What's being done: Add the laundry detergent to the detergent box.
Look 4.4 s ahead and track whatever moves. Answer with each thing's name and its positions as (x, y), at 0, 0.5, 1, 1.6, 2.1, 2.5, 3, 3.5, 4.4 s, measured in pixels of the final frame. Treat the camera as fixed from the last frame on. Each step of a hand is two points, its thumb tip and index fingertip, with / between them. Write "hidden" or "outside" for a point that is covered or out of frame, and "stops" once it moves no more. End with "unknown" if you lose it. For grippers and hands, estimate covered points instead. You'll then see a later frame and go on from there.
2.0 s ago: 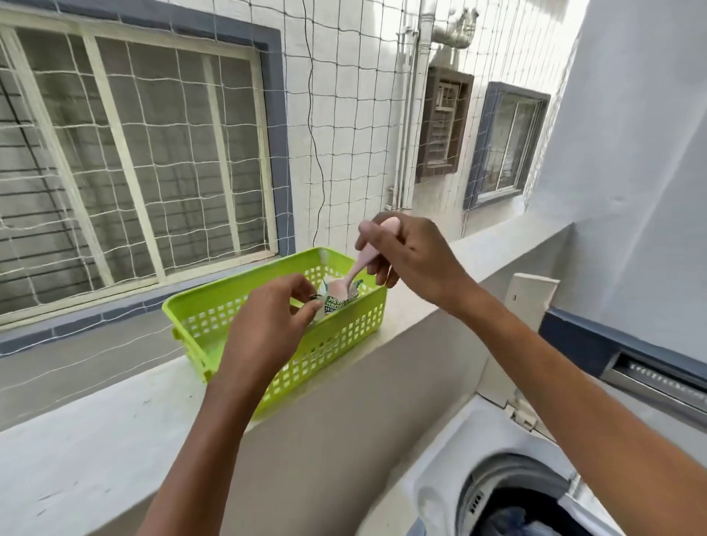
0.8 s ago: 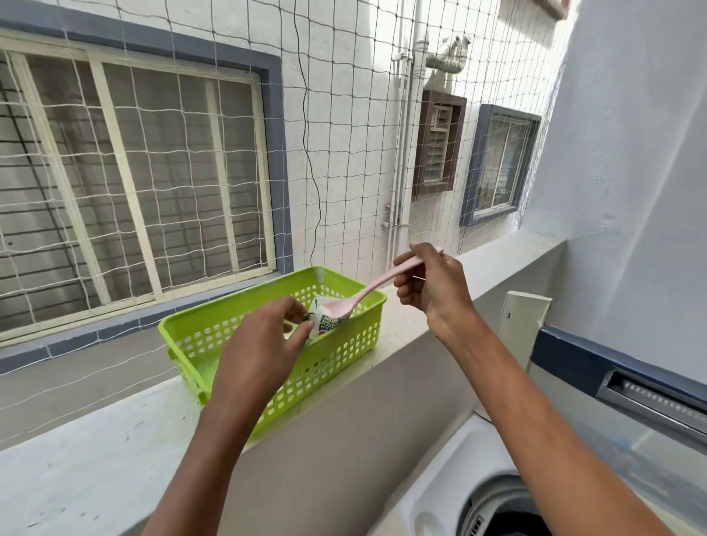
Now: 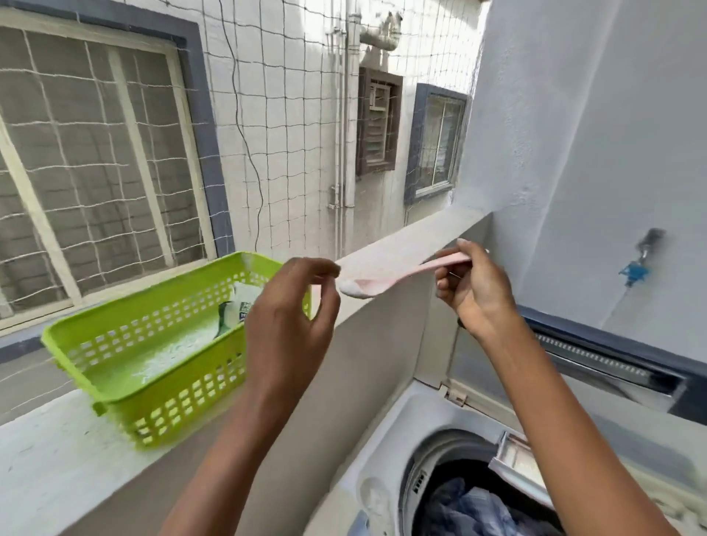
pink plastic spoon: (407, 273) (606, 402) (595, 482) (577, 488) (589, 490) (572, 467) (422, 284) (310, 265) (286, 281)
left hand: (331, 279)/(337, 270) (488, 394)/(501, 400) (504, 506)/(508, 453) (501, 509)/(508, 452) (504, 501)/(510, 450) (482, 452)/(489, 456) (359, 352)/(370, 346) (235, 306)/(226, 304) (243, 305)/(231, 294)
right hand: (454, 241)/(437, 253) (679, 389)/(651, 397) (632, 469)/(613, 489) (581, 501)/(573, 487) (601, 491)/(589, 491) (616, 480)/(602, 485) (471, 270)/(465, 277) (342, 217)/(340, 238) (283, 261)/(294, 255)

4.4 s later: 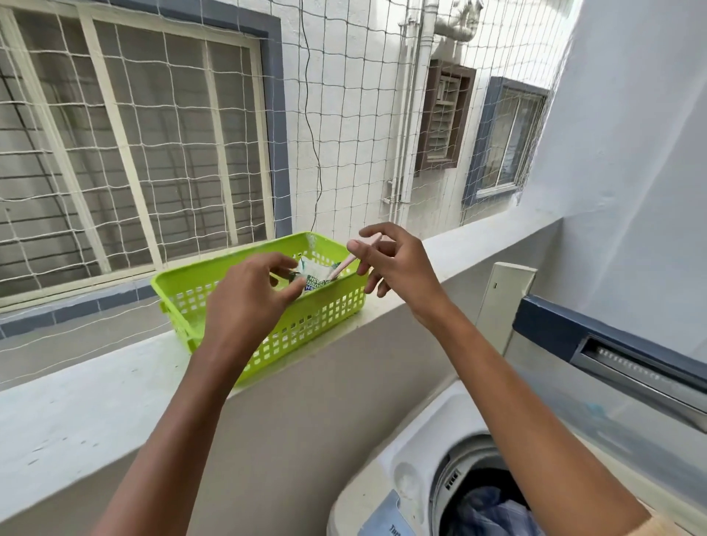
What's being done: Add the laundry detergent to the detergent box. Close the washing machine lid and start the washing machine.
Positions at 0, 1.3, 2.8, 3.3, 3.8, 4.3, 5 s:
white detergent drawer: (580, 495) (580, 495) (590, 482) (591, 479) (589, 485) stops
left hand: (310, 276)/(300, 266) (532, 468)/(513, 490) (538, 418)/(559, 458) (541, 420)/(565, 452) (534, 431)/(540, 459) (540, 432)/(552, 460) (617, 377)/(635, 385)
right hand: (349, 240)/(358, 236) outside (690, 512)/(635, 507) (679, 500)/(633, 496) (679, 521)/(629, 511) (680, 523)/(626, 513) outside

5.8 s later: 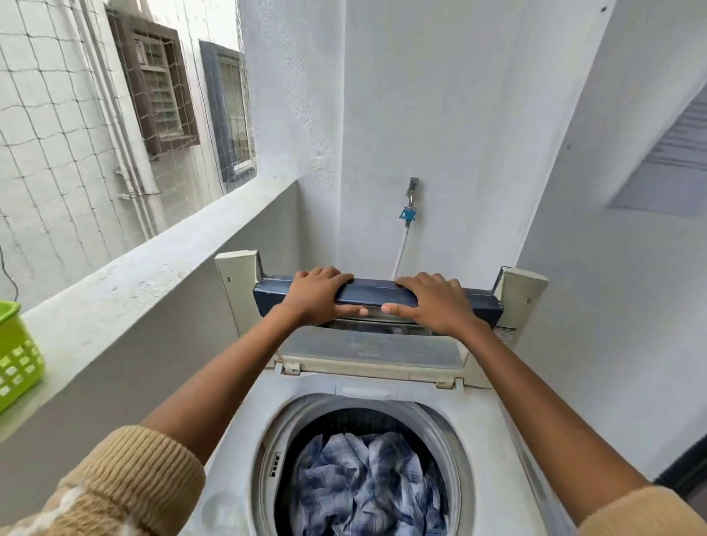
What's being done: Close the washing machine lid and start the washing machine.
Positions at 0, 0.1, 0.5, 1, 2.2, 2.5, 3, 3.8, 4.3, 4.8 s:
blue and cream washing machine lid: (376, 319) (374, 323) (375, 355) (370, 402) (365, 433) stops
left hand: (366, 307)/(354, 273) (367, 321)/(350, 282) (358, 386)/(341, 328) (342, 502)/(333, 409) (350, 494)/(353, 479) (348, 490)/(352, 477) (348, 502)/(352, 487) (335, 452)/(325, 415) (335, 465)/(331, 431) outside
right hand: (383, 305)/(396, 282) (383, 320)/(397, 288) (381, 387)/(407, 340) (381, 491)/(406, 411) outside/(386, 488) outside/(389, 486) outside/(395, 506) (392, 466)/(413, 449) (420, 485)/(425, 453) outside

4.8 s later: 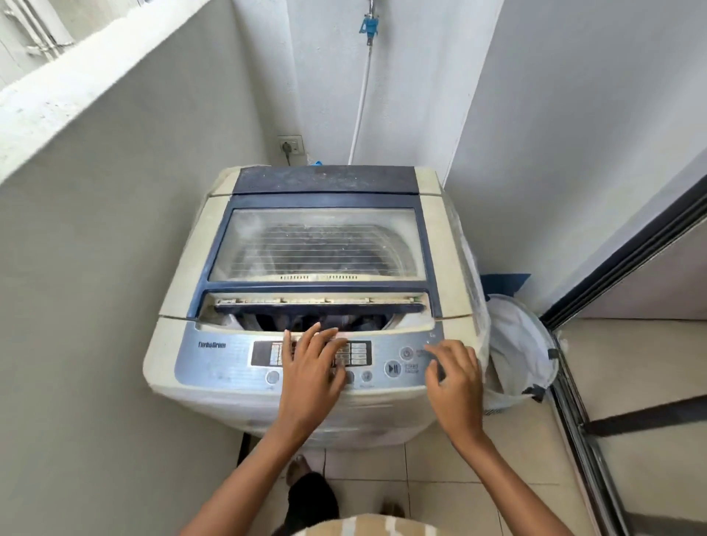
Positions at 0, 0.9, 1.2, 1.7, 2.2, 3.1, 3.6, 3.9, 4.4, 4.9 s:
left hand: (343, 360)/(346, 344) (343, 359)/(339, 336) (344, 369)/(338, 336) (343, 371)/(339, 335) (282, 369)/(270, 334) (263, 355)/(269, 337) (262, 355)/(268, 337) (262, 355)/(267, 337) (260, 356)/(267, 336) (243, 327)/(271, 316)
right hand: (438, 361)/(427, 349) (399, 378)/(409, 353) (399, 377)/(409, 353) (399, 382)/(410, 352) (396, 382)/(410, 352) (395, 377)/(409, 355) (392, 395)/(398, 371) (389, 394)/(397, 369) (385, 398)/(399, 369) (374, 345)/(372, 333)

